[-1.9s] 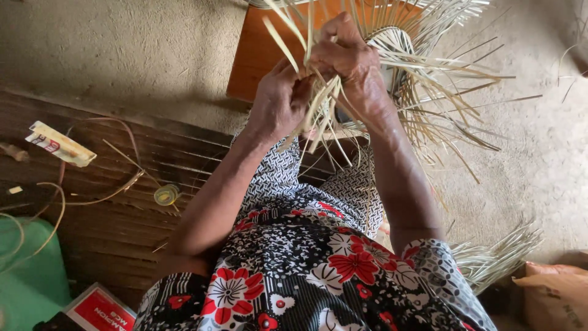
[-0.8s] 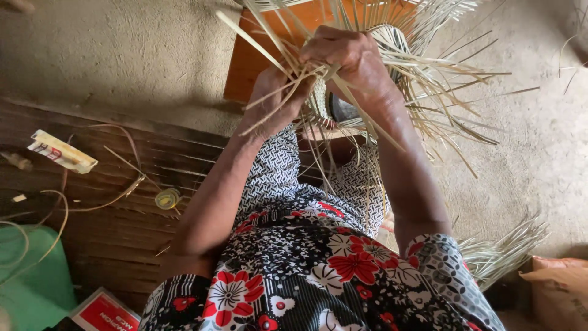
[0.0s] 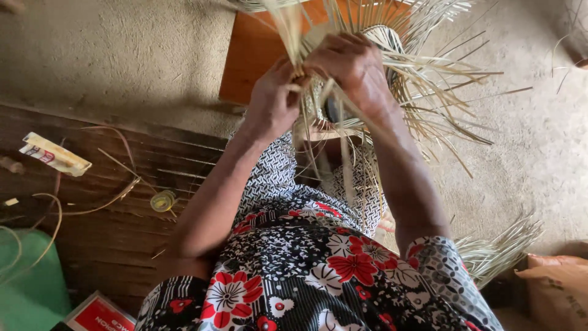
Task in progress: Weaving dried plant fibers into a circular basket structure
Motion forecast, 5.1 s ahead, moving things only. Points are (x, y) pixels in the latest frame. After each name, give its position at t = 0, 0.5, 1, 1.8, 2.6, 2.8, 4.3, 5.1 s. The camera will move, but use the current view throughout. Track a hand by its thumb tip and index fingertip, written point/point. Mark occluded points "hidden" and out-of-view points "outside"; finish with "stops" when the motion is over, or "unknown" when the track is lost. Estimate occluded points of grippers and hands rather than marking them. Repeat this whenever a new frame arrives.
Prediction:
partly woven straw basket: (355, 74) (353, 74) (353, 72) (354, 73) (353, 73) (358, 77) (368, 76) (377, 79)
left hand: (308, 81)/(310, 71) (307, 78)/(311, 76) (315, 72)/(312, 81) (318, 69)/(320, 66) (318, 69)/(320, 66) (322, 72)/(319, 71) (333, 69)/(326, 70) (339, 73)/(341, 69)
right hand: (312, 60)/(315, 70) (317, 60)/(321, 70) (324, 68)/(326, 73) (323, 49)/(322, 57) (338, 75)/(338, 84) (345, 47)/(348, 54) (351, 79)/(353, 87) (351, 32)/(359, 35)

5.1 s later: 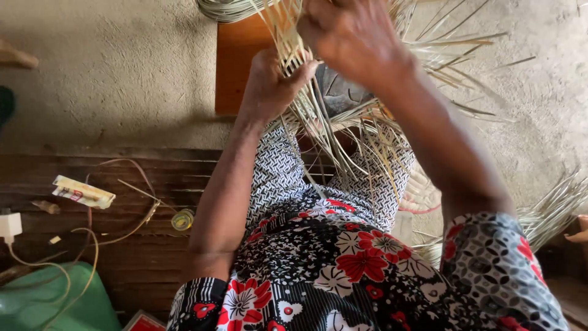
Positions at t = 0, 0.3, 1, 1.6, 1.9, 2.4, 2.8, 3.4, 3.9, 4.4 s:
partly woven straw basket: (347, 66) (346, 64) (352, 61) (340, 67) (339, 67) (324, 64) stops
left hand: (309, 68)/(310, 63) (309, 61)/(307, 53) (312, 58)/(303, 64) (266, 71)/(271, 71) (271, 94)/(268, 95) (262, 96)/(265, 97) (259, 100)/(266, 98) (271, 98)/(270, 91) (269, 92)/(274, 85) (269, 94)/(272, 97)

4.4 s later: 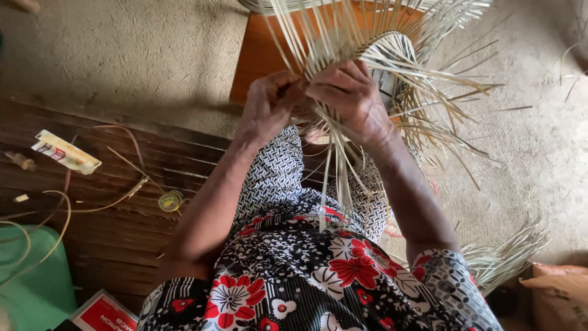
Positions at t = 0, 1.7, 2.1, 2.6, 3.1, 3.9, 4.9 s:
left hand: (304, 92)/(306, 95) (315, 79)/(314, 81) (313, 77)/(315, 79) (321, 79)/(319, 81) (328, 75)/(327, 68) (328, 69)/(326, 76) (331, 72)/(329, 76)
right hand: (309, 90)/(310, 91) (318, 61)/(322, 65) (328, 71)/(322, 76) (330, 60)/(334, 67) (327, 63)/(331, 55) (335, 65)/(347, 79) (342, 47)/(340, 46)

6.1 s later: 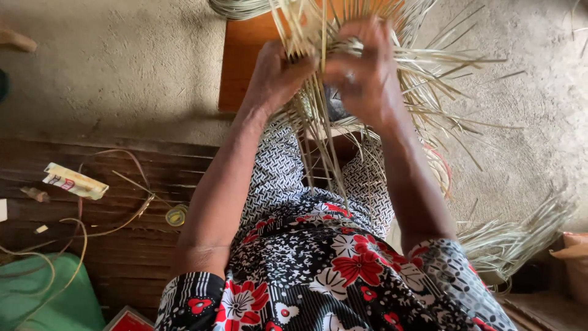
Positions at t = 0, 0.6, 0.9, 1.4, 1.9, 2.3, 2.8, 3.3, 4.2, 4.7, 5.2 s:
partly woven straw basket: (349, 66) (353, 69) (357, 71) (360, 67) (359, 67) (362, 74) (354, 68) stops
left hand: (315, 62)/(311, 64) (322, 59)/(319, 59) (322, 60)/(314, 63) (324, 61)/(319, 46) (325, 59)/(321, 56) (316, 55)/(302, 65) (278, 93)/(273, 96) (280, 89)/(280, 91) (287, 86)/(292, 77) (292, 89)/(288, 89) (292, 80)/(293, 79)
right hand: (324, 58)/(329, 68) (348, 47)/(345, 63) (331, 9)/(328, 3) (337, 53)/(330, 46) (339, 48)/(340, 57) (258, 127)/(237, 134) (273, 133)/(244, 132) (302, 79)/(301, 52) (289, 63)/(288, 65) (296, 53)/(304, 65) (296, 65)/(306, 75)

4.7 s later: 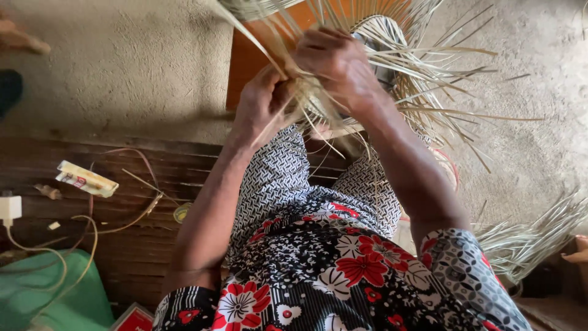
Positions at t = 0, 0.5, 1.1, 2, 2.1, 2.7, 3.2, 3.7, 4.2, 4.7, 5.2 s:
left hand: (294, 91)/(290, 91) (294, 82)/(295, 80) (299, 77)/(299, 79) (303, 68)/(298, 73) (301, 67)/(302, 55) (305, 63)/(307, 67) (308, 65)/(308, 65) (312, 67)/(310, 62) (314, 65)/(312, 67) (318, 68)/(315, 66) (321, 58)/(322, 58)
right hand: (296, 55)/(305, 67) (297, 66)/(307, 76) (311, 55)/(319, 77) (308, 59)/(315, 64) (309, 68)/(315, 76) (317, 53)/(320, 61) (319, 51)/(326, 58) (318, 50)/(315, 43) (322, 42)/(329, 41) (331, 41)/(321, 39) (328, 58)/(325, 66)

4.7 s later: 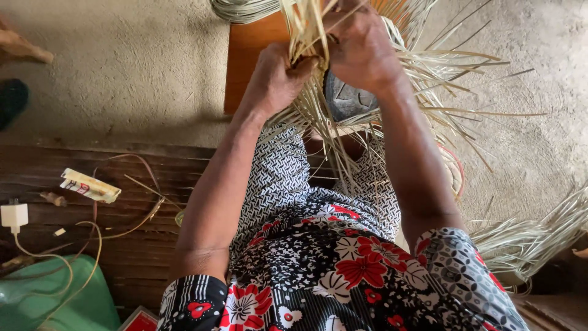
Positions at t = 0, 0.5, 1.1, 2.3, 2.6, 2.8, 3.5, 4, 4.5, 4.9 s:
left hand: (315, 65)/(313, 63) (319, 56)/(320, 55) (321, 60)/(319, 58) (297, 39)/(289, 39) unknown
right hand: (328, 38)/(318, 36) (325, 55)/(322, 64) (325, 40)/(324, 37) (313, 118)/(321, 124) (305, 123)/(321, 127) (304, 123)/(323, 129) (313, 120)/(330, 128) (315, 125)/(328, 129) (311, 123)/(327, 127) (309, 122)/(327, 129)

